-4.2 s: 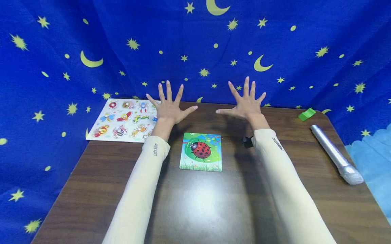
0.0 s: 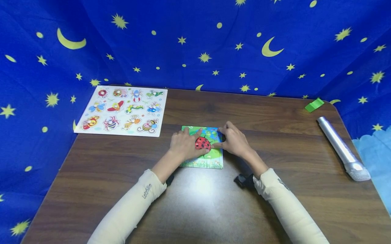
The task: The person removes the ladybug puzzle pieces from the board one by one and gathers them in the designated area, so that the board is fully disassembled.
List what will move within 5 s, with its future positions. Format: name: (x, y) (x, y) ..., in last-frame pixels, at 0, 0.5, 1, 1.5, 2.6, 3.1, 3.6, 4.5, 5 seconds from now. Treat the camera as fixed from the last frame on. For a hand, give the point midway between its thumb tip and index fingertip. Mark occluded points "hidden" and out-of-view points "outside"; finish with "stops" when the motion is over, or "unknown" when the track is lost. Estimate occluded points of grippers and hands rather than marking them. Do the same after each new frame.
blue and green corner puzzle piece: (214, 134) (214, 134) (220, 135) (255, 136) (284, 142) stops
left hand: (205, 140) (205, 140) (205, 140) (205, 140) (205, 140) (205, 140) (206, 144) (192, 142) (192, 142)
right hand: (214, 138) (215, 138) (222, 136) (257, 138) (285, 143) (279, 141) (257, 140) (206, 141) (203, 141)

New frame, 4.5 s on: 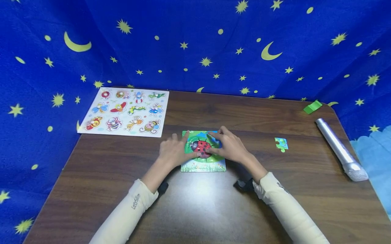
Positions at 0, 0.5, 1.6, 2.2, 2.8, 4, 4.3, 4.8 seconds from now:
blue, green and red edge puzzle piece: (203, 137) (203, 137) (203, 137) (203, 137) (203, 137) (215, 136) (227, 136) (250, 137)
right hand: (207, 142) (204, 141) (204, 140) (202, 142) (201, 144) (216, 136) (227, 136) (251, 137)

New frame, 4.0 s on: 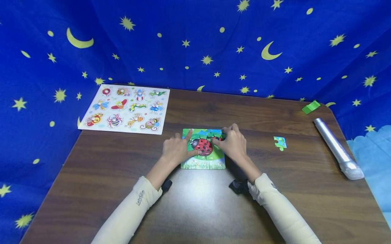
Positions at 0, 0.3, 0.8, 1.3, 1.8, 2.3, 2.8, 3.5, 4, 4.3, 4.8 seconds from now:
blue, green and red edge puzzle piece: (215, 134) (227, 134) (249, 135) (260, 137) stops
left hand: (195, 141) (195, 141) (195, 141) (195, 141) (195, 141) (195, 141) (191, 139) (186, 142) stops
right hand: (216, 135) (227, 134) (250, 136) (260, 139) (261, 138) (260, 137) (255, 136) (209, 136) (193, 139) stops

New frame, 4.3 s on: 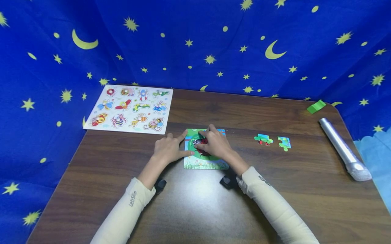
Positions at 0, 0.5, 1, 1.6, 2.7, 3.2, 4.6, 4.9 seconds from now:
green corner puzzle piece with ladybug antenna: (194, 135) (194, 135) (194, 135) (195, 135) (229, 135) (239, 134) stops
left hand: (190, 142) (190, 142) (189, 141) (190, 142) (190, 142) (190, 142) (203, 151) (204, 153)
right hand: (196, 138) (196, 138) (195, 138) (195, 138) (231, 135) (241, 135) (215, 147) (212, 148)

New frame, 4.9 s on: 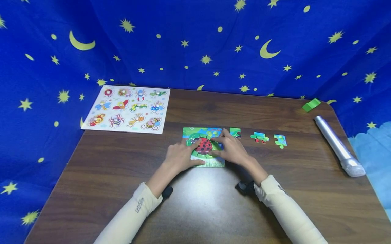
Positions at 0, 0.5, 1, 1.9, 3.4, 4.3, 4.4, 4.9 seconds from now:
red and light green edge puzzle piece: (214, 146) (214, 145) (215, 144) (219, 146) (281, 159) (285, 157) stops
left hand: (201, 151) (201, 151) (201, 151) (201, 152) (202, 152) (202, 152) (202, 152) (193, 149)
right hand: (208, 147) (209, 147) (209, 147) (215, 148) (276, 159) (276, 155) (273, 154) (238, 152)

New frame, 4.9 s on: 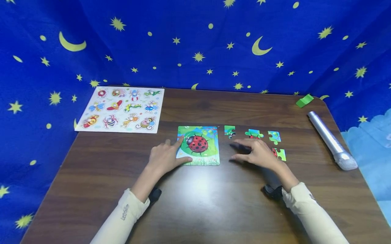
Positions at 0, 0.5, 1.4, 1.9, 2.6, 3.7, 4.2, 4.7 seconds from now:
red puzzle piece with black spots: (198, 144) (198, 144) (198, 144) (198, 143) (199, 143) (217, 146) (237, 148) (253, 149)
right hand: (232, 150) (203, 148) (195, 145) (194, 144) (194, 144) (214, 145) (234, 148) (249, 147)

